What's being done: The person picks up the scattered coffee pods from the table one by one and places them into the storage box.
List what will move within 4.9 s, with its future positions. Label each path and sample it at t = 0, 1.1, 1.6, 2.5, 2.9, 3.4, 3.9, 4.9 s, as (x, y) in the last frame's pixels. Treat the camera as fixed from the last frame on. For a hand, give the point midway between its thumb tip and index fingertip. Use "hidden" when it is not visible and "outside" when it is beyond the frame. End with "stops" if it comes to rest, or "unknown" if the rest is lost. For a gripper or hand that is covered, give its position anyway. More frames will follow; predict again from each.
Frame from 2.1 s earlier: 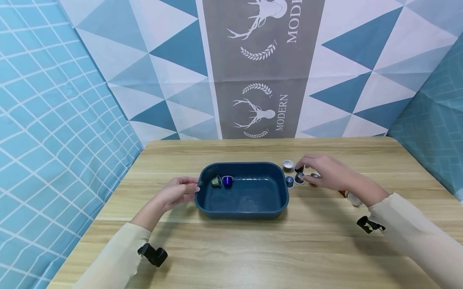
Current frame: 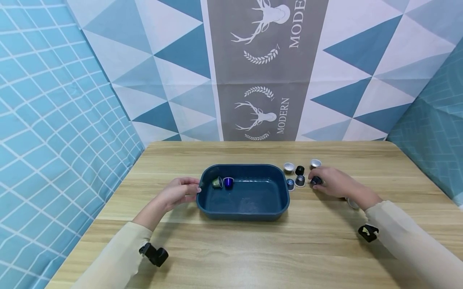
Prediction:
gray metallic coffee pod: (316, 181) (309, 173) (305, 170) (287, 164) (278, 160) (269, 160) (264, 164) (248, 172)
right hand: (310, 184) (302, 177) (297, 173) (280, 167) (271, 164) (263, 164) (257, 169) (243, 178)

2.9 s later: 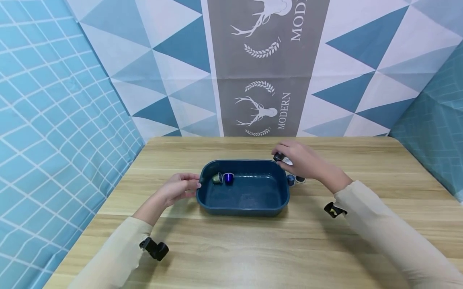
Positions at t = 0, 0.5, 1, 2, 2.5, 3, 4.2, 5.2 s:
gray metallic coffee pod: (279, 157) (269, 156) (264, 160) (248, 168) (242, 171) (237, 174) hidden (239, 179)
right hand: (272, 160) (263, 161) (257, 165) (243, 174) (238, 177) (233, 179) (232, 181) (237, 177)

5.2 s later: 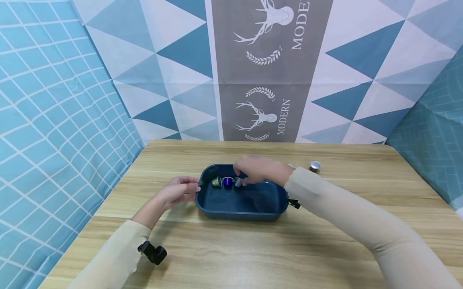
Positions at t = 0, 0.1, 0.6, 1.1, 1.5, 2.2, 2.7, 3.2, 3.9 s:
right hand: (237, 180) (238, 180) (251, 180) (266, 178) (278, 176) (291, 177) (295, 179) (294, 182) (294, 187)

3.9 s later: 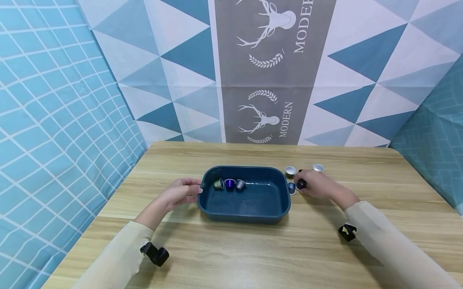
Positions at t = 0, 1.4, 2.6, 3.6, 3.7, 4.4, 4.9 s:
dark coffee pod with silver rim: (301, 184) (300, 179) (295, 174) (288, 170) (286, 170) (277, 169) (270, 168)
right hand: (296, 189) (295, 181) (289, 177) (281, 173) (280, 173) (271, 173) (264, 173)

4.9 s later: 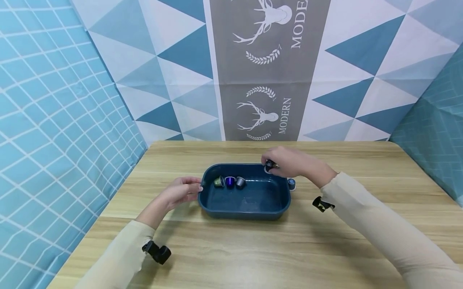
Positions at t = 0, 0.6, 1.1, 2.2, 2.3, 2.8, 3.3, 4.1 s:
dark coffee pod with silver rim: (269, 165) (257, 167) (251, 172) (252, 182) (252, 185) stops
right hand: (263, 170) (251, 172) (247, 176) (246, 180) (247, 180) (248, 180) (255, 175) (271, 169)

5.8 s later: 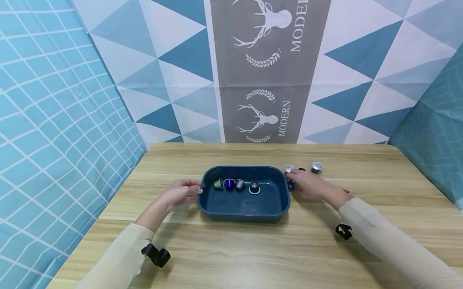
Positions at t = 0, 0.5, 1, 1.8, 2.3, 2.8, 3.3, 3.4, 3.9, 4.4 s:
blue coffee pod with silver rim: (291, 185) (292, 183) (294, 178) (294, 174) (292, 172) (287, 169) (277, 168) (275, 168) (266, 167) (257, 168)
right hand: (287, 188) (286, 186) (289, 180) (290, 177) (287, 174) (282, 172) (272, 170) (270, 170) (260, 170) (252, 171)

